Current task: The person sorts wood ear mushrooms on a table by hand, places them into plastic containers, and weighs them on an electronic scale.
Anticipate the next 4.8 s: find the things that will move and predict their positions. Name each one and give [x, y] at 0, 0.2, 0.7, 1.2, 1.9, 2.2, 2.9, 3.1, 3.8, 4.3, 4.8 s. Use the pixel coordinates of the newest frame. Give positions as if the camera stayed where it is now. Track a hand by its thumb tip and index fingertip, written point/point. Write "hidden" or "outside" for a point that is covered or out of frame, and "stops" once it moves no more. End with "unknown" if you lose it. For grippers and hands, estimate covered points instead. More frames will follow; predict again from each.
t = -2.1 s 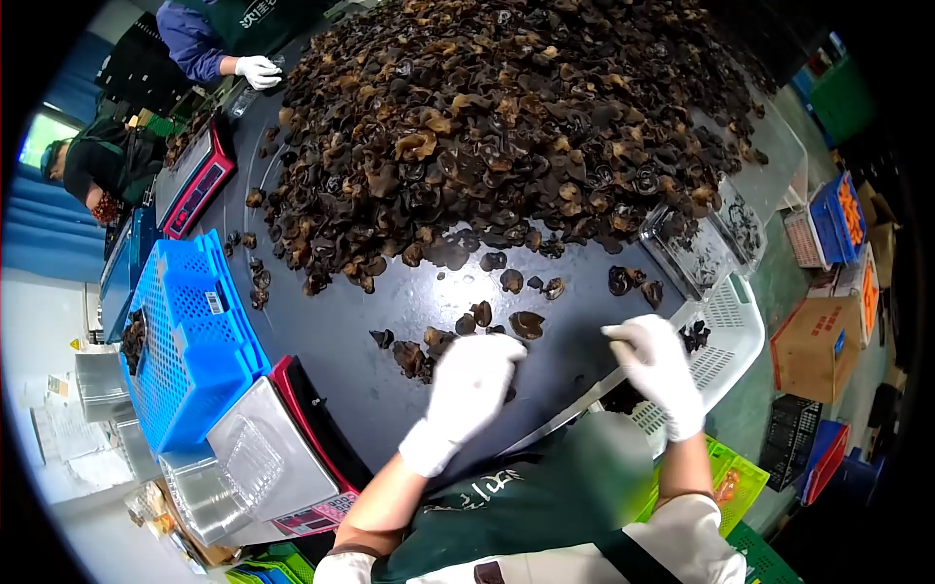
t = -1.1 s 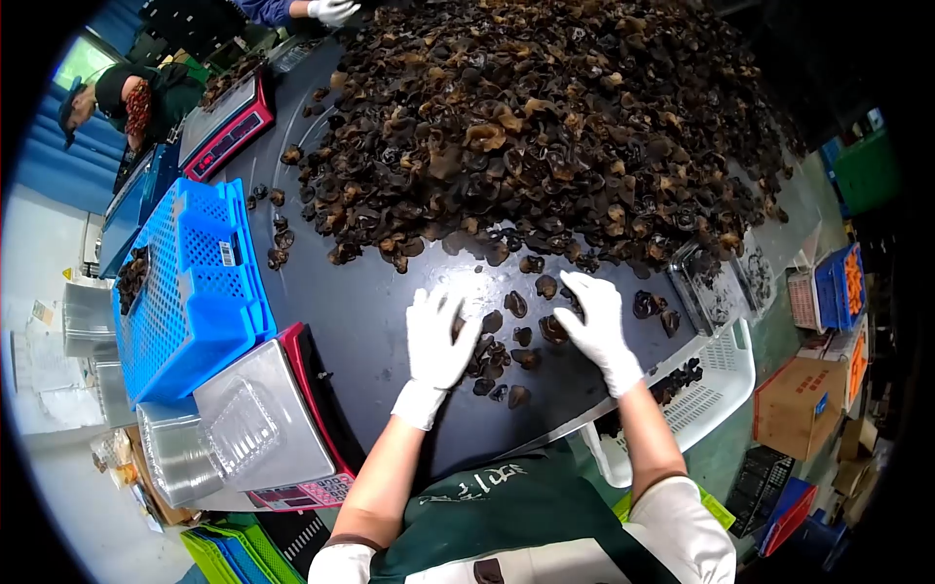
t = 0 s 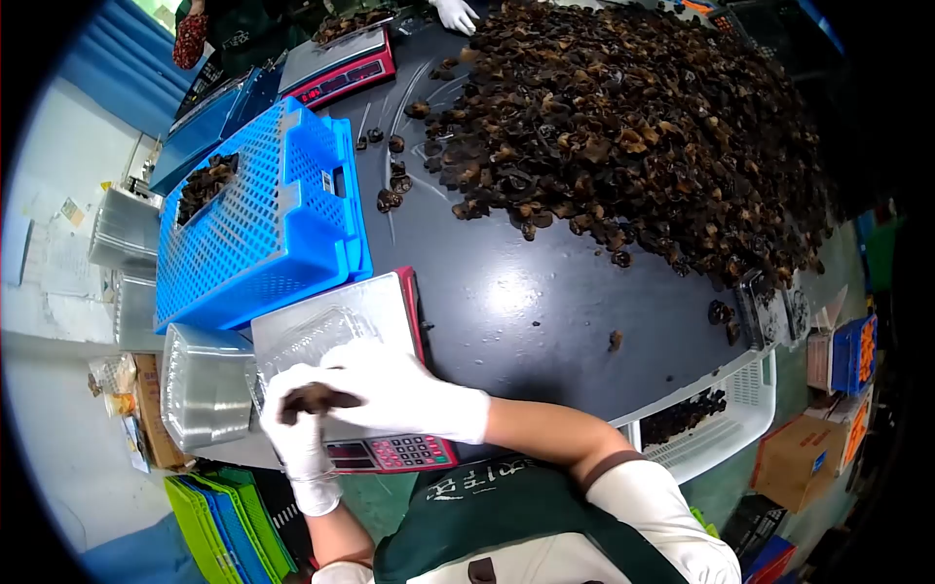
clear plastic tray: [310, 355] [310, 355] [315, 371] [310, 374] [310, 374] [310, 374] [310, 374] [310, 374] [310, 374] [310, 374] [305, 381]
handful of wood ear mushrooms: [314, 399] [277, 382] [305, 376] [299, 380] [299, 380] [299, 380] [299, 380] [299, 380] [299, 380] [299, 380] hidden
handful of wood ear mushrooms: hidden hidden hidden hidden [616, 238] [612, 283] [567, 354] [562, 358] [566, 355] [481, 412] [296, 385]
left hand: [321, 396]/[308, 378] [285, 382]/[273, 366] [275, 395]/[247, 369] [571, 319]/[554, 284] [534, 270]/[537, 254] [604, 294]/[604, 254] [542, 423]/[518, 374] [552, 441]/[544, 398] [556, 370]/[553, 336] [500, 403]/[497, 397] [317, 402]/[277, 357]
right hand: [331, 411]/[314, 378] [292, 391]/[278, 364] [508, 322]/[513, 306] [746, 426]/[749, 422] [615, 261]/[622, 233] [650, 270]/[658, 247] [641, 379]/[657, 337] [610, 386]/[623, 329] [597, 381]/[606, 326] [580, 325]/[583, 308] [305, 391]/[289, 354]

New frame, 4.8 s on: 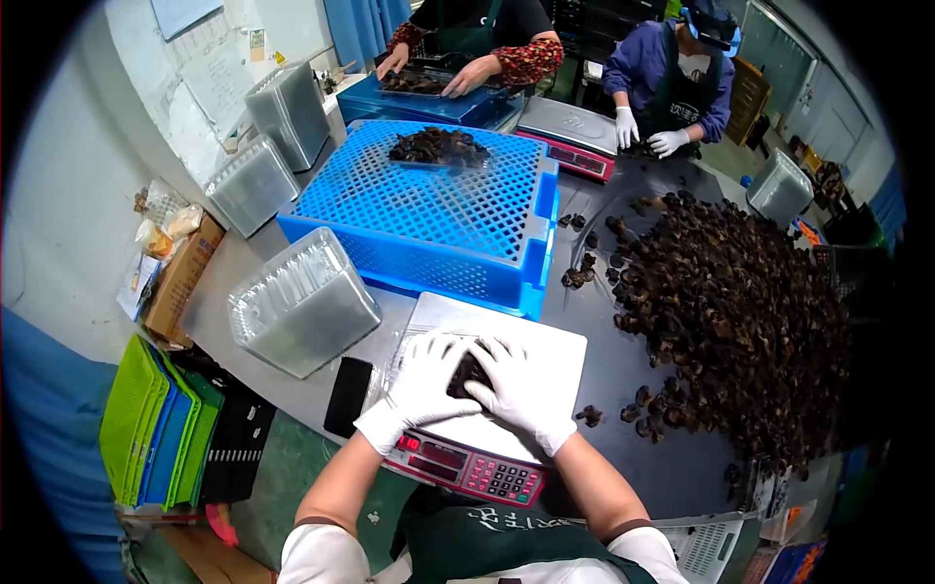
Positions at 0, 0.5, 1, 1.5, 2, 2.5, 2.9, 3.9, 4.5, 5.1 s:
clear plastic tray: [460, 375] [460, 370] [466, 372] [465, 373] [459, 374] [466, 332] [459, 226] [437, 182] stops
clear plastic tray: hidden hidden hidden hidden hidden hidden hidden hidden [480, 386] [498, 394]
handful of wood ear mushrooms: hidden hidden hidden hidden hidden hidden hidden hidden [687, 402] [667, 426]
left hand: [477, 399]/[473, 342] [407, 385]/[389, 321] [417, 385]/[419, 358] [399, 394]/[384, 366] [370, 386]/[365, 367] [388, 346]/[390, 326] [391, 246]/[380, 230] [277, 299]/[276, 303] [434, 421]/[446, 413] [610, 458]/[608, 418]
right hand: [471, 384]/[475, 346] [580, 425]/[583, 407] [577, 395]/[576, 385] [541, 395]/[552, 392] [591, 406]/[600, 385] [544, 361]/[554, 339] [523, 243]/[530, 232] [428, 517]/[417, 499] [656, 439]/[660, 428] [646, 471]/[662, 439]

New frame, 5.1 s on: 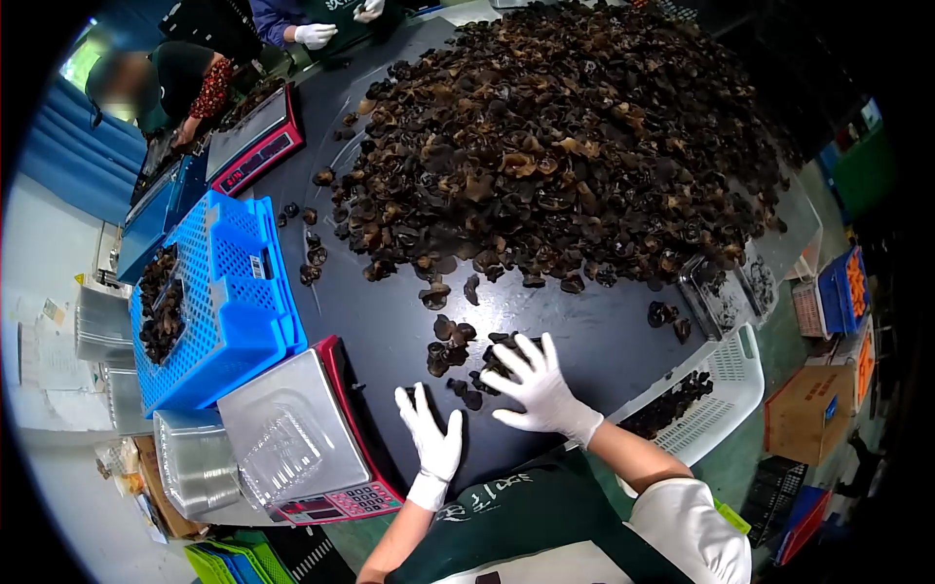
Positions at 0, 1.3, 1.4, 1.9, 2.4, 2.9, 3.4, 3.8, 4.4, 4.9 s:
handful of wood ear mushrooms: [475, 361] [463, 395] [471, 393] [486, 396] [429, 423] [268, 466] [284, 456] [287, 453] [288, 448] [299, 444]
left hand: [458, 416]/[417, 385] [478, 439]/[411, 385] [481, 428]/[422, 365] [503, 433]/[482, 387] [436, 423]/[417, 405] [259, 464]/[249, 447] [241, 473]/[241, 452] [243, 477]/[234, 460] [305, 464]/[283, 441] [297, 463]/[284, 447]
right hand: [499, 414]/[486, 374] [499, 368]/[492, 356] [509, 373]/[500, 351] [509, 413]/[483, 361] [426, 424]/[409, 405] [275, 473]/[254, 448] [437, 394]/[432, 360] [358, 393]/[357, 387] [335, 423]/[323, 399] [473, 419]/[478, 411]

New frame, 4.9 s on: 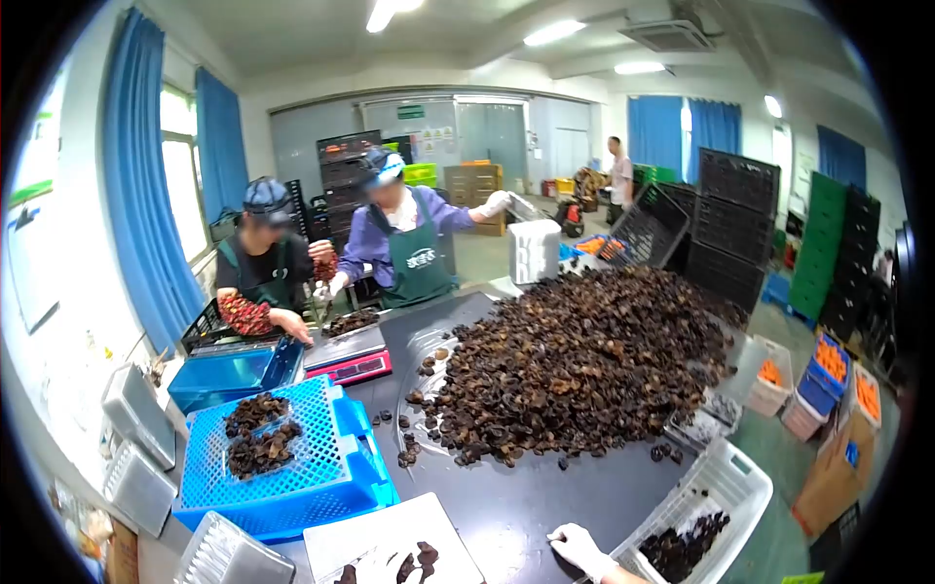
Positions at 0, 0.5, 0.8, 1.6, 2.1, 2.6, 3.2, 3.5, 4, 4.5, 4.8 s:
clear plastic tray: [389, 566] [388, 568] [397, 566] [386, 573] [386, 573] [386, 573] [372, 581] [371, 575] [369, 580] [390, 566] [393, 570]
handful of wood ear mushrooms: hidden hidden hidden [563, 495] [546, 511] [539, 531] [368, 576] hidden hidden hidden hidden
left hand: [413, 569]/[403, 555] [418, 573]/[399, 553] [410, 569]/[380, 540] [569, 508]/[562, 480] [577, 549]/[546, 514] [548, 525]/[540, 515] outside/[343, 571] outside/[312, 578] outside/[385, 556] outside/[367, 566] outside/[366, 568]
right hand: [548, 544]/[550, 539] [490, 544]/[479, 532] [641, 502]/[644, 500] [585, 474]/[585, 448] [570, 502]/[561, 466] [568, 462]/[567, 456] [391, 581]/[365, 563] [411, 578]/[371, 539] [407, 577]/[382, 548] [431, 550]/[414, 527] [540, 470]/[534, 454]

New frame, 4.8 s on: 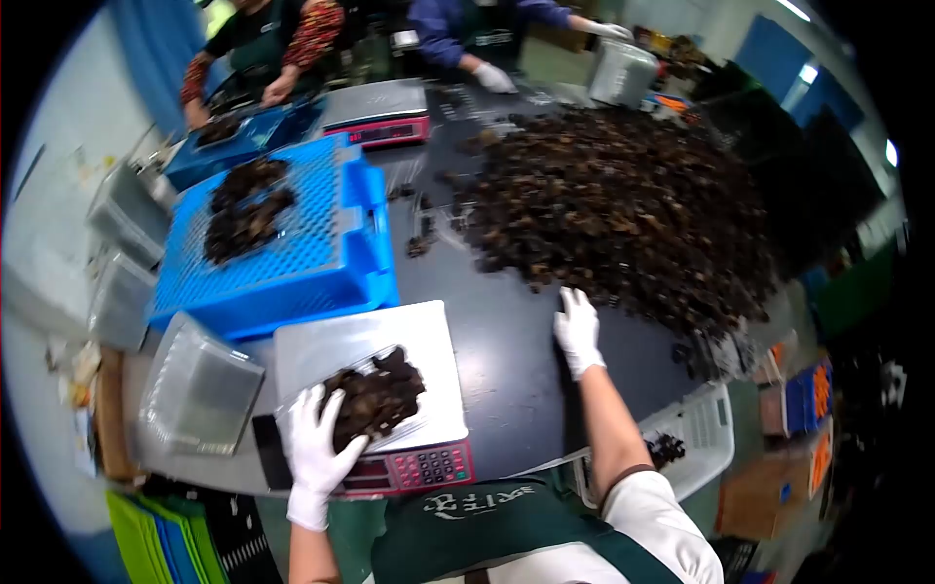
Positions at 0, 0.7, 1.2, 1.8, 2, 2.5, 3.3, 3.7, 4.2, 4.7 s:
clear plastic tray: [368, 401] [347, 408] [366, 398] [286, 273] [273, 259] [268, 232] stops
clear plastic tray: hidden hidden hidden hidden hidden [161, 376] [179, 363] [349, 407] [388, 384] [385, 390]
left hand: [361, 440]/[337, 396] [283, 453]/[254, 427] [318, 444]/[306, 422] [243, 322]/[226, 313] [256, 308]/[219, 304] [194, 377]/[179, 361] [163, 386]/[162, 384] [366, 440]/[363, 429] [382, 401]/[377, 383] [567, 304]/[570, 279]
right hand: [565, 311]/[566, 290] [381, 386]/[366, 361] [442, 388]/[444, 377] [348, 261]/[353, 245] [329, 245]/[336, 231] [422, 287]/[417, 274] [552, 385]/[543, 379] [574, 355]/[570, 344] [581, 320]/[583, 302] [591, 310]/[596, 288]

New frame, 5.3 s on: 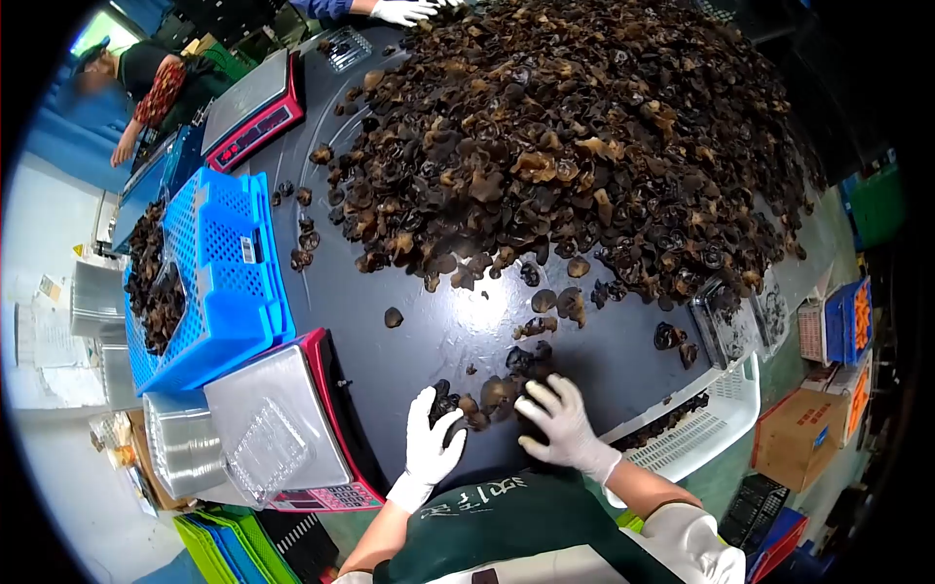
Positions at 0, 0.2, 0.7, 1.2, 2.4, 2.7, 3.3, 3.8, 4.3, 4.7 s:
handful of wood ear mushrooms: [489, 397] [479, 401] [479, 404] [479, 404] [466, 400] [495, 408] [441, 448] [255, 471] [270, 454] [266, 455]
left hand: [461, 432]/[456, 410] [460, 440]/[448, 420] [411, 334]/[401, 305] [399, 361]/[402, 350] [498, 466]/[437, 408] [519, 446]/[499, 385] [445, 465]/[442, 457] [265, 471]/[255, 459] [288, 485]/[236, 447] [292, 482]/[244, 437]
right hand: [525, 438]/[519, 402] [512, 449]/[504, 421] [507, 331]/[507, 328] [505, 374]/[498, 369] [608, 383]/[612, 351] [509, 361]/[519, 308] [506, 381]/[507, 373] [244, 480]/[239, 466] [416, 442]/[412, 428] [292, 485]/[276, 467]

